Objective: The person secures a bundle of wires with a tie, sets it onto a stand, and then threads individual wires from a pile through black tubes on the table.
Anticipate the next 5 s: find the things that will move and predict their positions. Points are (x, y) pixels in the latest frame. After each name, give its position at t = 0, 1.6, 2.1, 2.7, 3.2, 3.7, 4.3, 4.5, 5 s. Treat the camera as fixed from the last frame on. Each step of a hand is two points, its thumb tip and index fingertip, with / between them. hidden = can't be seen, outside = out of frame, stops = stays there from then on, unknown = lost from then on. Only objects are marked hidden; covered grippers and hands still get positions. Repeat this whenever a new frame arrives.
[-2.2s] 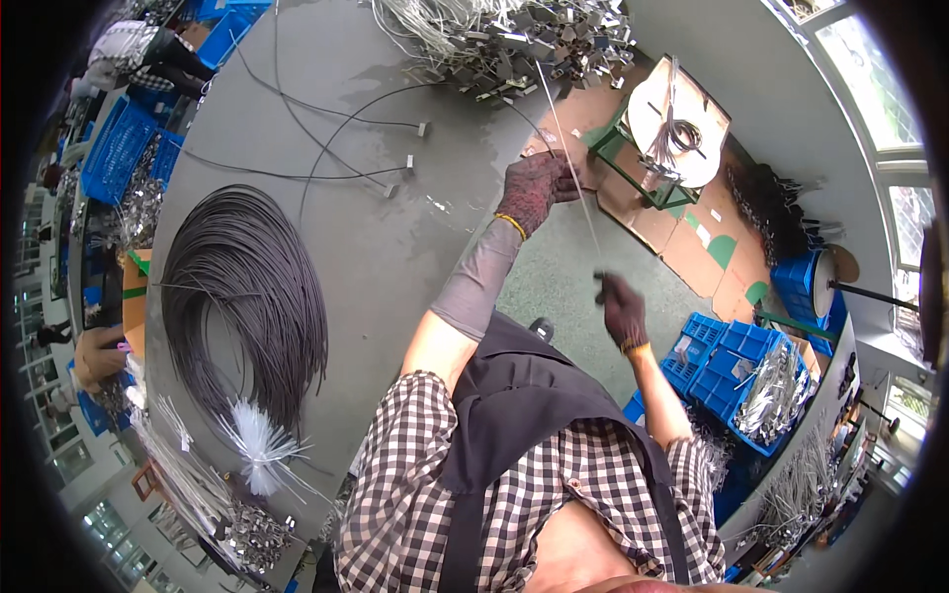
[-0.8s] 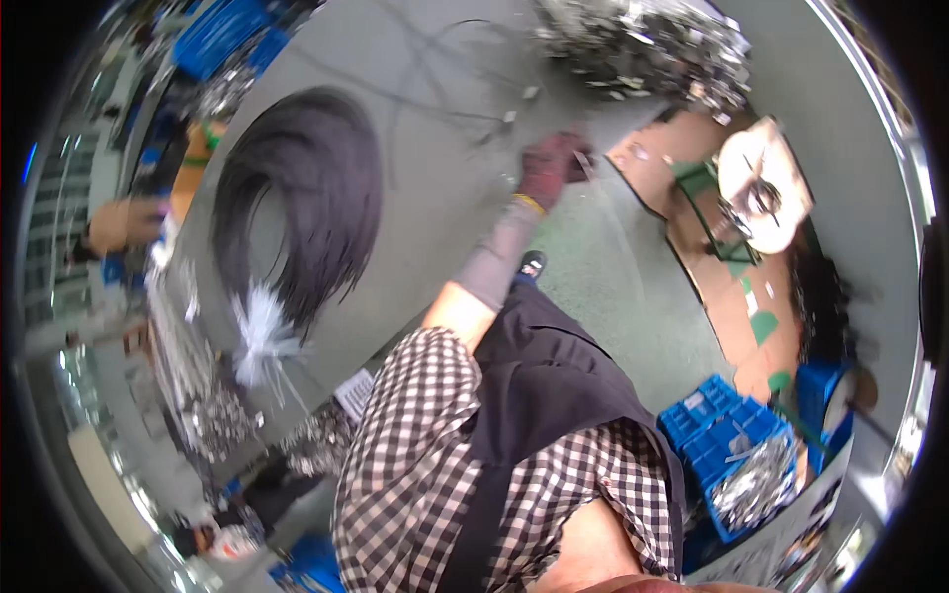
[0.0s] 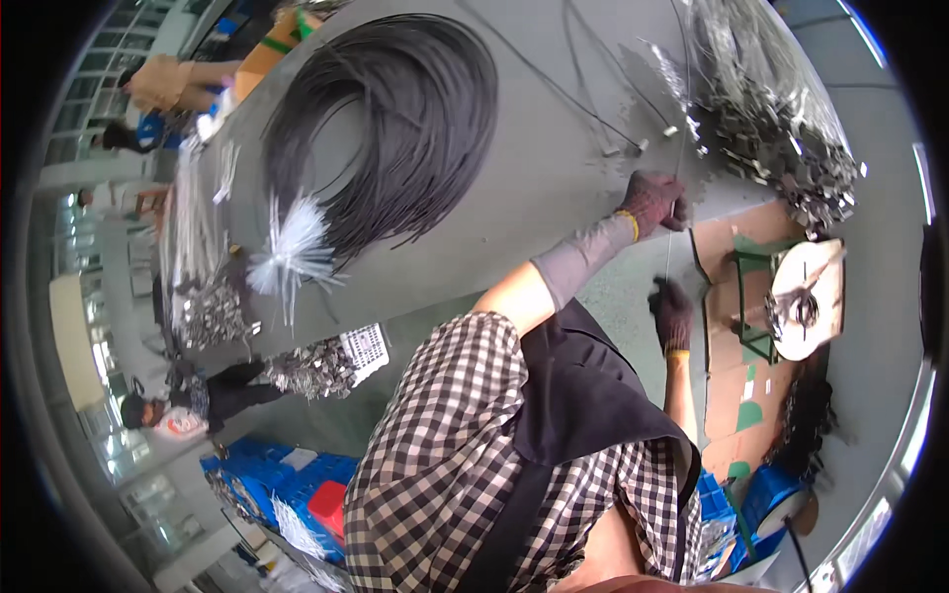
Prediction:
thin black tube: hidden hidden hidden (519, 85) (553, 127) (660, 100) (650, 41) (622, 13) (631, 27)
silver wire with metal end tab: hidden hidden hidden (796, 183) (786, 197) (751, 252) (670, 310) (667, 303) (657, 311)
thin black tube: hidden hidden hidden (546, 91) (565, 132) (654, 124) (659, 73) (625, 54) (608, 57)
left hand: (684, 180)/(685, 187) (427, 119)/(405, 132) (389, 60)/(397, 59) (616, 185)/(628, 186) (643, 199)/(658, 204) (728, 241)/(731, 244) (725, 171)/(732, 176) (699, 129)/(708, 130) (684, 147)/(692, 151)
right hand: (665, 290)/(657, 283) (805, 171)/(824, 151) (798, 166)/(805, 148) (770, 264)/(783, 242) (754, 255)/(755, 245) (722, 331)/(718, 321) (605, 438)/(606, 431) (611, 437)/(611, 430) (622, 434)/(621, 427)

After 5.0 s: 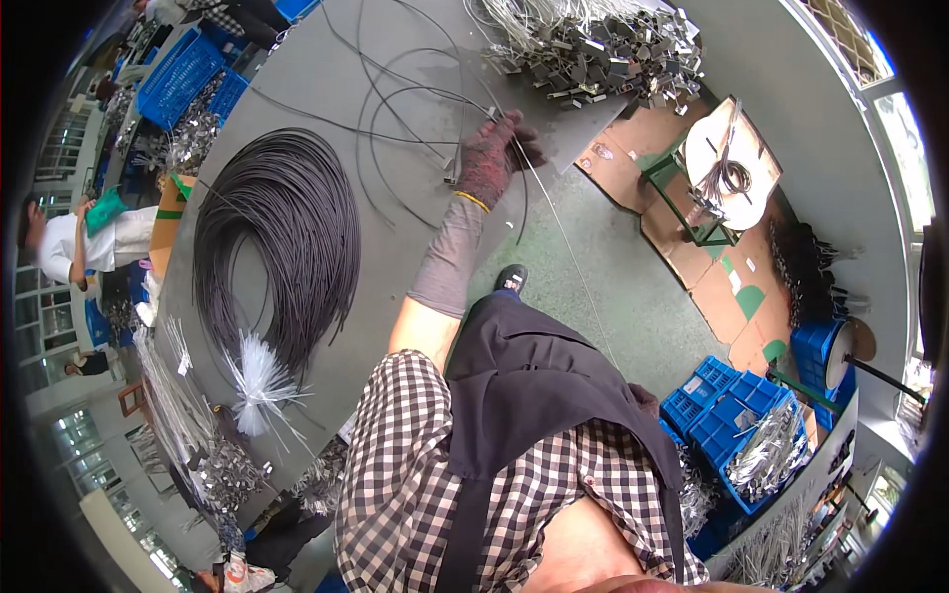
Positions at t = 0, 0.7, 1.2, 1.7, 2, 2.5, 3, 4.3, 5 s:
thin black tube: (400, 55) (437, 33) (434, 26) (447, 41) (427, 12) (418, 7) (418, 7) hidden hidden
silver wire with metal end tab: (578, 270) (543, 216) (524, 178) (524, 152) (513, 144) (512, 147) (512, 147) hidden hidden
thin black tube: (400, 90) (370, 120) (367, 96) (388, 122) (399, 82) (401, 88) hidden (410, 92) (320, 108)
silver wire with metal end tab: hidden hidden hidden hidden hidden hidden (611, 74) (596, 233) (556, 240)
left hand: (504, 120)/(516, 118) (502, 130)/(508, 135) (489, 104)/(494, 112) (528, 146)/(532, 155) (501, 144)/(492, 150) (498, 210)/(509, 224) (338, 100)/(359, 93) (570, 131)/(579, 133) (449, 111)/(458, 110)
right hand: (627, 393)/(623, 387) (573, 271)/(563, 270) (548, 226)/(540, 221) (533, 131)/(533, 144) (491, 137)/(496, 117) (575, 67)/(583, 45) (592, 114)/(618, 95) (621, 403)/(618, 398) (631, 395)/(631, 388)

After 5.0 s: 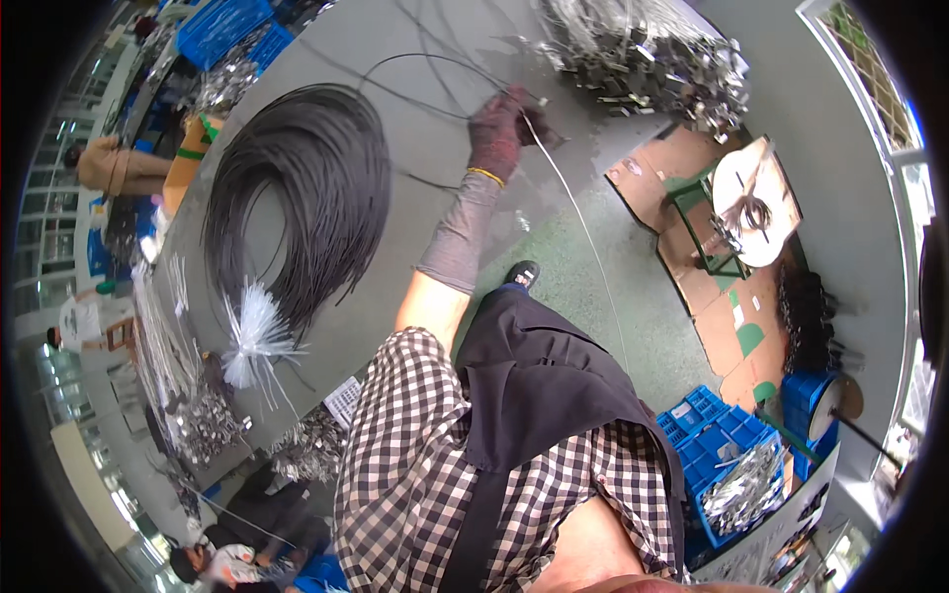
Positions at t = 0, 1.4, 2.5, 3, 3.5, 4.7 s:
thin black tube: (393, 58) (509, 2) hidden hidden hidden hidden
silver wire with metal end tab: (590, 240) (559, 173) hidden hidden hidden hidden
left hand: (519, 92)/(527, 93) (535, 78)/(536, 85) (272, 137)/(264, 139) (253, 92)/(278, 95) (128, 35)/(147, 13) (492, 130)/(507, 129)
right hand: (625, 410)/(626, 404) (583, 235)/(575, 231) (636, 170)/(637, 160) (653, 82)/(657, 58) (647, 63)/(658, 62) (628, 335)/(630, 328)

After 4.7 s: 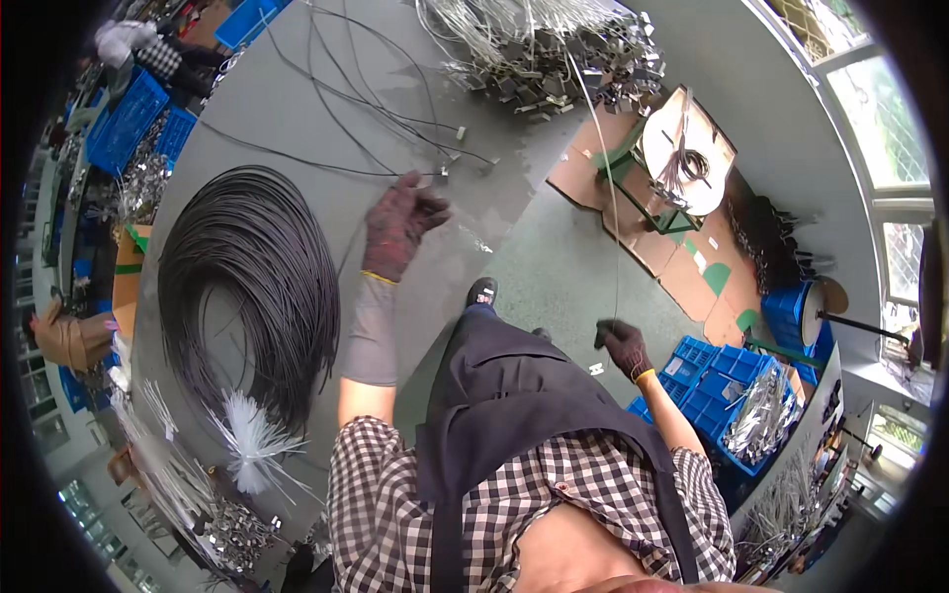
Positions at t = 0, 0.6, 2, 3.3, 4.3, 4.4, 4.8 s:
thin black tube: (350, 249) (442, 293) (348, 438) (398, 50) (396, 36) (394, 49) (467, 51)
silver wire with metal end tab: (612, 200) (594, 243) (529, 366) (520, 222) (503, 184) (506, 180) (525, 138)
left hand: (406, 186)/(420, 178) (576, 174)/(589, 169) (474, 385)/(482, 382) (471, 135)/(472, 139) (443, 111)/(445, 113) (471, 128)/(476, 129) (519, 142)/(520, 136)
right hand: (601, 328)/(600, 320) (612, 329)/(604, 317) (585, 349)/(573, 345) (563, 284)/(552, 279) (546, 265)/(536, 262) (537, 227)/(528, 223) (527, 122)/(515, 133)

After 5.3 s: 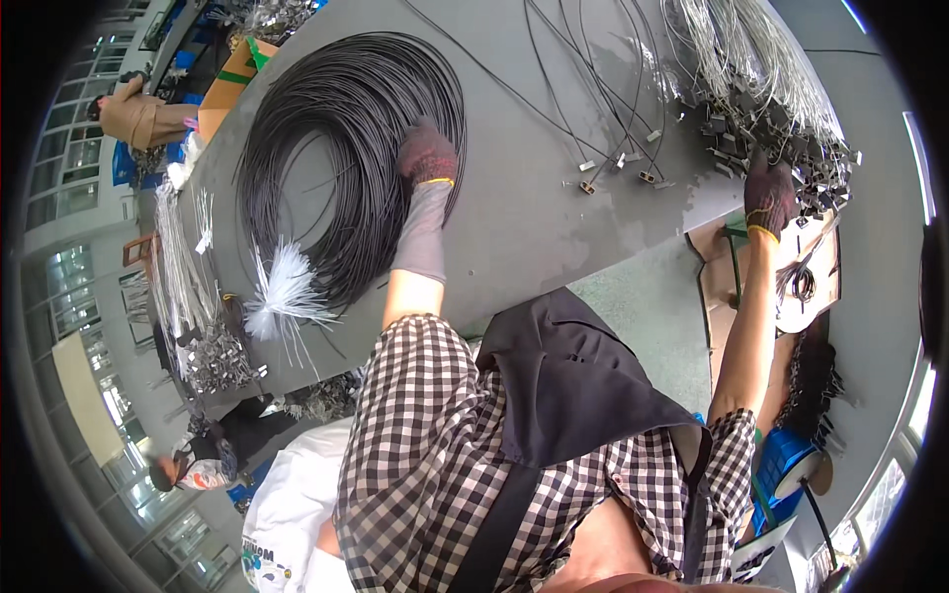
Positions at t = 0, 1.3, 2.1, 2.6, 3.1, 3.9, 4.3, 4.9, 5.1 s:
thin black tube: hidden (596, 67) (632, 11) (602, 23) (567, 10) (621, 85) (560, 22) outside (554, 14)
silver wire with metal end tab: hidden (772, 218) (676, 303) (672, 302) (647, 291) (676, 306) (657, 239) (655, 198) (655, 213)
left hand: (437, 137)/(421, 129) (716, 229)/(717, 221) (720, 150)/(729, 146) (675, 139)/(683, 134) (642, 147)/(648, 141) (690, 258)/(688, 258) (655, 167)/(656, 168) (643, 106)/(643, 110) (649, 127)/(648, 131)
right hand: (760, 148)/(775, 167) (748, 283)/(749, 267) (607, 435)/(607, 432) (619, 442)/(619, 438) (613, 446)/(612, 441) (670, 337)/(666, 334) (652, 306)/(645, 298) (662, 249)/(653, 233) (663, 263)/(645, 260)

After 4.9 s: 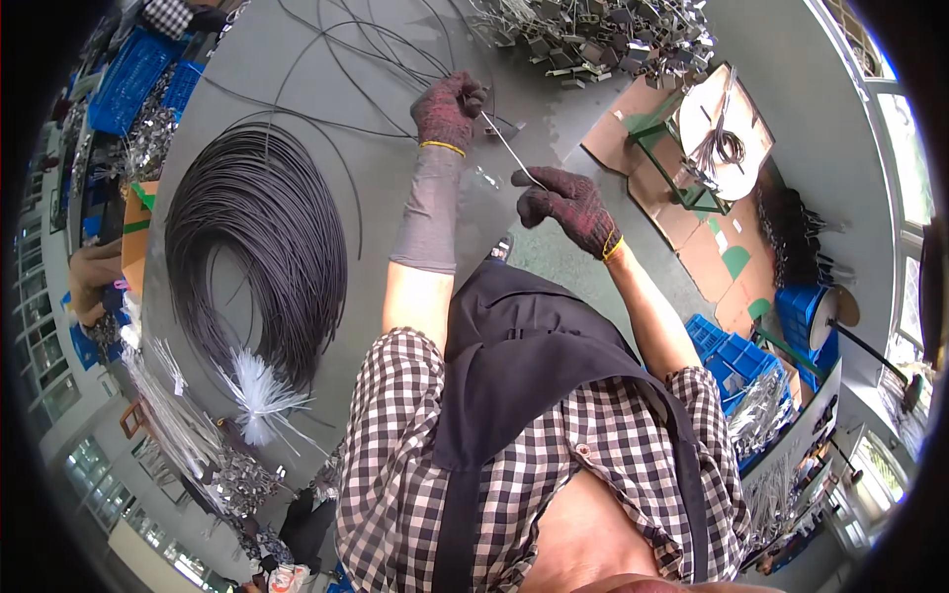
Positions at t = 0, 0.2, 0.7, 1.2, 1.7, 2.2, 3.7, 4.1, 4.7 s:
thin black tube: (334, 27) (340, 41) (368, 32) (348, 8) hidden hidden hidden hidden hidden
silver wire with metal end tab: (509, 150) (518, 164) (526, 138) (500, 133) (500, 133) (500, 133) (500, 133) (500, 133) hidden
thin black tube: hidden hidden hidden hidden (409, 113) (409, 55) (418, 19) outside outside
silver wire with metal end tab: hidden hidden hidden hidden (570, 43) (595, 116) (590, 250) (572, 193) (546, 147)
left hand: (461, 72)/(465, 75) (478, 88)/(481, 91) (505, 111)/(512, 114) (437, 101)/(445, 107) (545, 249)/(552, 241) (535, 180)/(542, 174) (530, 133)/(535, 127) (558, 149)/(562, 144) (512, 104)/(519, 102)
right hand: (535, 194)/(521, 183) (544, 206)/(529, 212) (540, 125)/(531, 125) (559, 47)/(576, 42) (563, 107)/(571, 117) (608, 216)/(610, 215) (618, 350)/(615, 348) (590, 225)/(581, 220) (572, 181)/(576, 169)

